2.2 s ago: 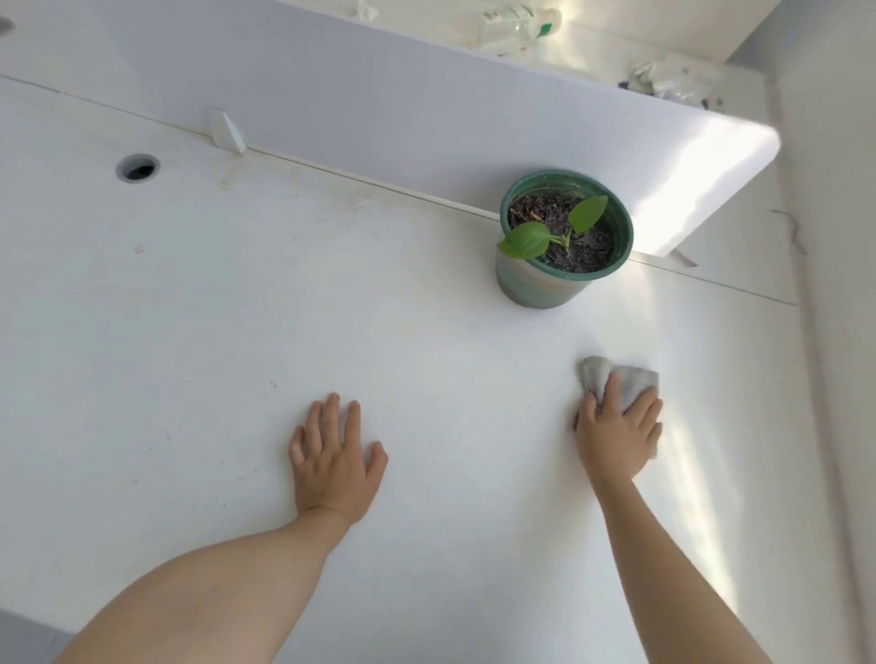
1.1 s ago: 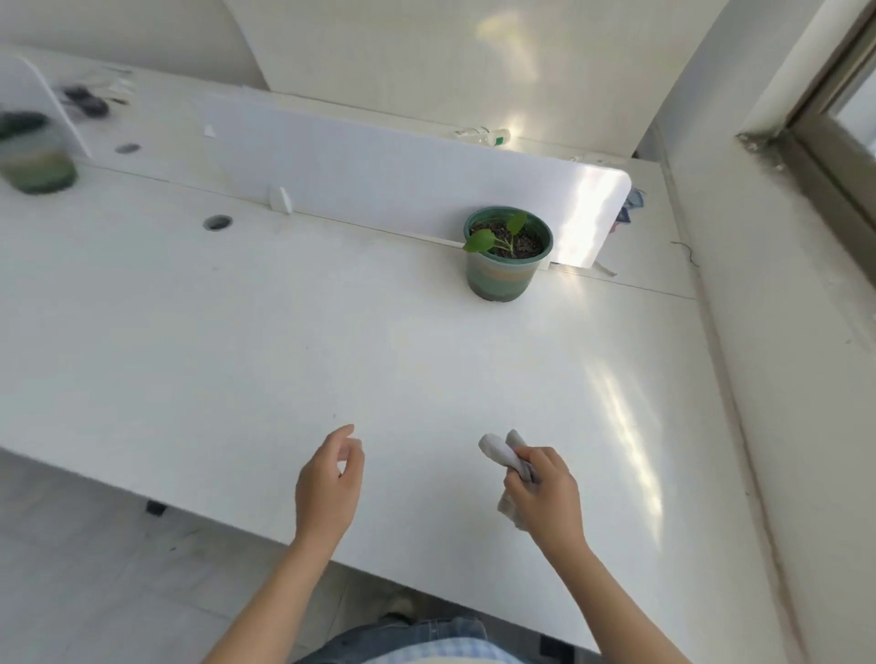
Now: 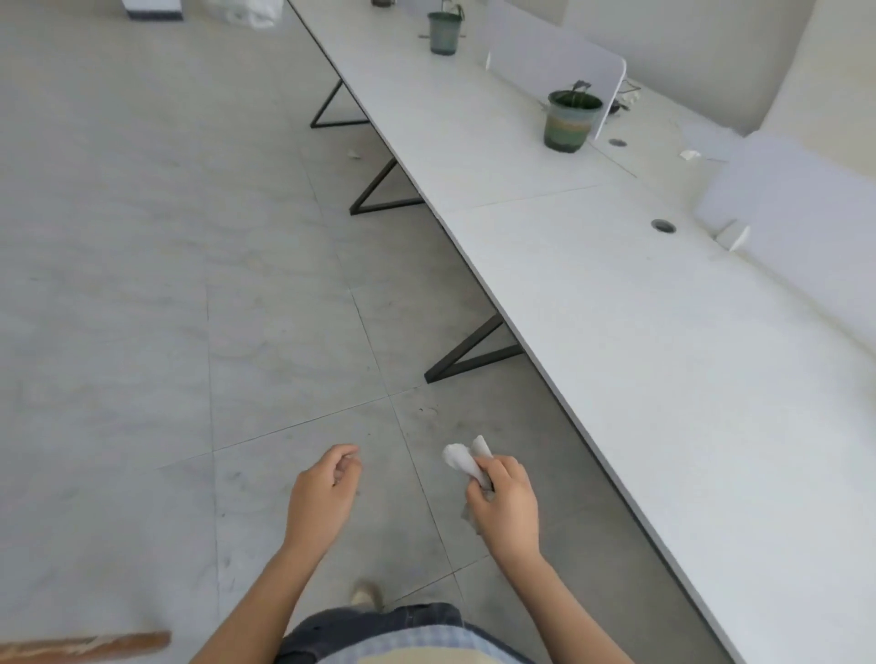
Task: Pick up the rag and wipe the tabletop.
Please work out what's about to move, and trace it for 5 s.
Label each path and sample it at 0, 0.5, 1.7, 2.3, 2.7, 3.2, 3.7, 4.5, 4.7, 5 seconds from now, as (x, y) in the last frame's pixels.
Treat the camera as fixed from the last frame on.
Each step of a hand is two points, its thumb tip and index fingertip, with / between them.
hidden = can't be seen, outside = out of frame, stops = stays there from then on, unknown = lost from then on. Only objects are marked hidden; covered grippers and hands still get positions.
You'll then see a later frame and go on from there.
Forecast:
gray rag: (471, 464) (376, 382) (354, 166) (389, 126) (439, 124) (531, 127) (562, 153) (519, 125) (520, 146) (548, 161)
left hand: (352, 460)/(361, 449) (282, 410)/(292, 410) (306, 158)/(313, 163) (348, 138)/(353, 145) (393, 116)/(398, 121) (461, 118)/(467, 118) (468, 127)/(468, 132) stops
right hand: (474, 477)/(467, 459) (378, 390)/(377, 384) (356, 165)/(356, 167) (388, 119)/(392, 131) (443, 119)/(443, 125) (533, 118)/(542, 129) (551, 149)/(567, 154) (505, 124)/(515, 125) (508, 142)/(516, 153) (537, 156)/(550, 163)

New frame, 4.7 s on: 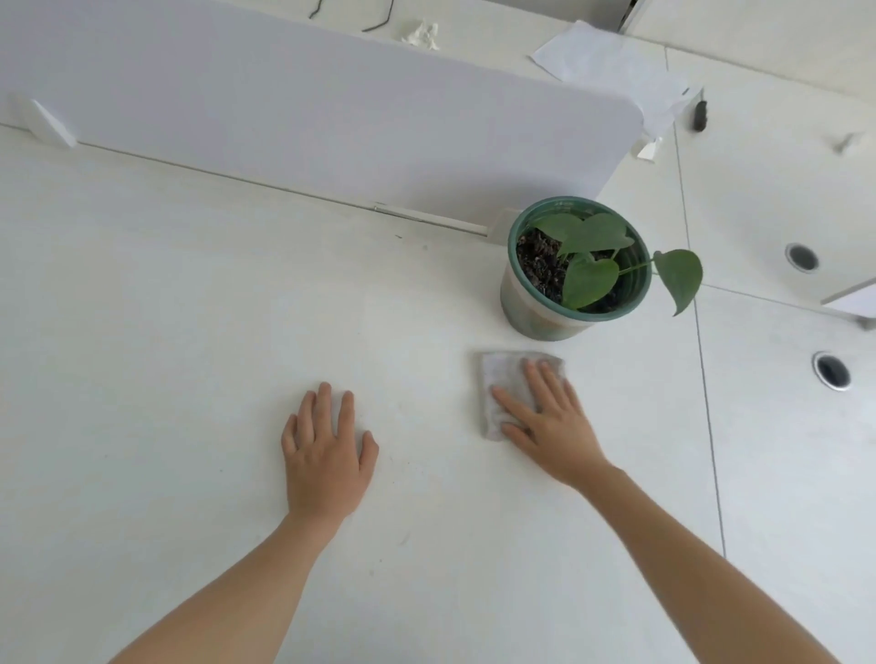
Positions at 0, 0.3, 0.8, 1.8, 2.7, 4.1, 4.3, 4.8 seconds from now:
gray rag: (517, 390) (612, 391) (477, 464) outside outside outside outside outside
left hand: (360, 433)/(340, 407) (362, 440)/(343, 421) (349, 433)/(331, 386) outside outside outside outside outside
right hand: (504, 414)/(499, 390) (577, 392)/(592, 374) (485, 465)/(471, 453) outside outside outside outside outside

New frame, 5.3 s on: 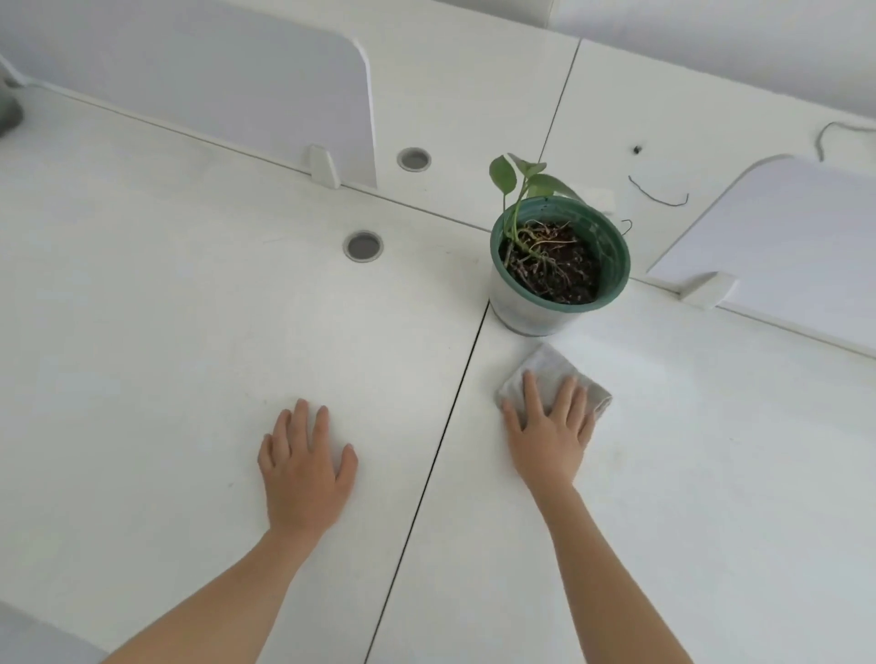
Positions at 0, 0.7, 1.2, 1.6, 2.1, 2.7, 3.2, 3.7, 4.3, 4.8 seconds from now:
gray rag: (552, 386) (439, 364) (610, 437) (476, 485) outside outside outside outside outside outside
left hand: (346, 451)/(323, 433) (342, 447)/(319, 424) (344, 451)/(325, 433) (340, 433)/(321, 404) (223, 606)/(245, 576) outside outside outside outside outside
right hand: (507, 406)/(523, 384) (427, 397)/(427, 383) (576, 449)/(592, 428) (492, 510)/(472, 500) outside outside outside outside outside outside

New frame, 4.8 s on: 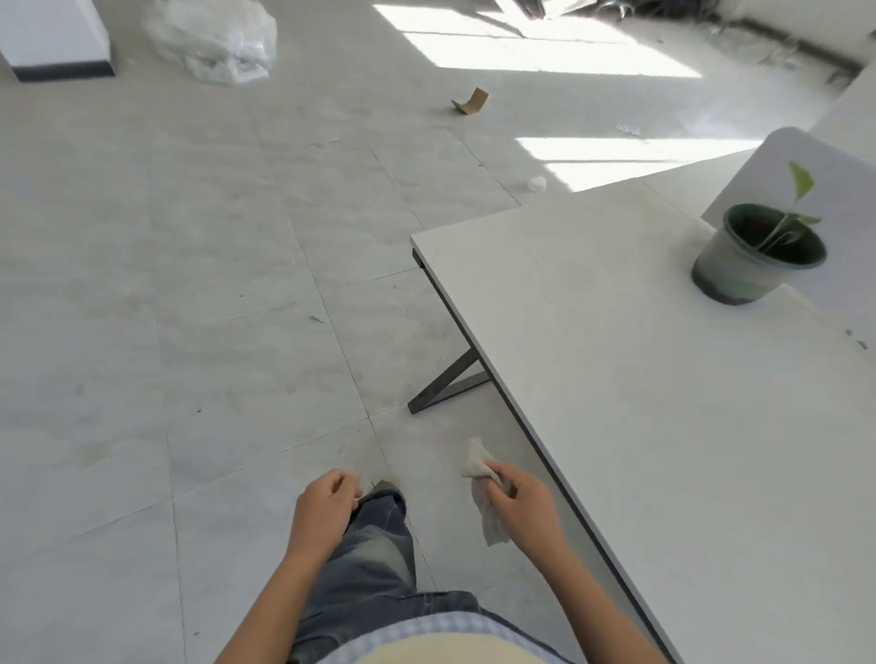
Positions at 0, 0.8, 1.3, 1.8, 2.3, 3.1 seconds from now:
gray rag: (485, 483) (594, 319) (766, 319) (688, 306) (675, 239) (730, 355)
left hand: (353, 476)/(366, 491) (472, 269)/(479, 276) (526, 234)/(520, 213) (532, 238)/(513, 237) (527, 241)/(510, 243) (525, 242)/(517, 223)
right hand: (483, 481)/(468, 472) (619, 312)/(615, 312) (750, 315)/(771, 317) (654, 300)/(680, 299) (644, 234)/(665, 232) (704, 340)/(725, 350)

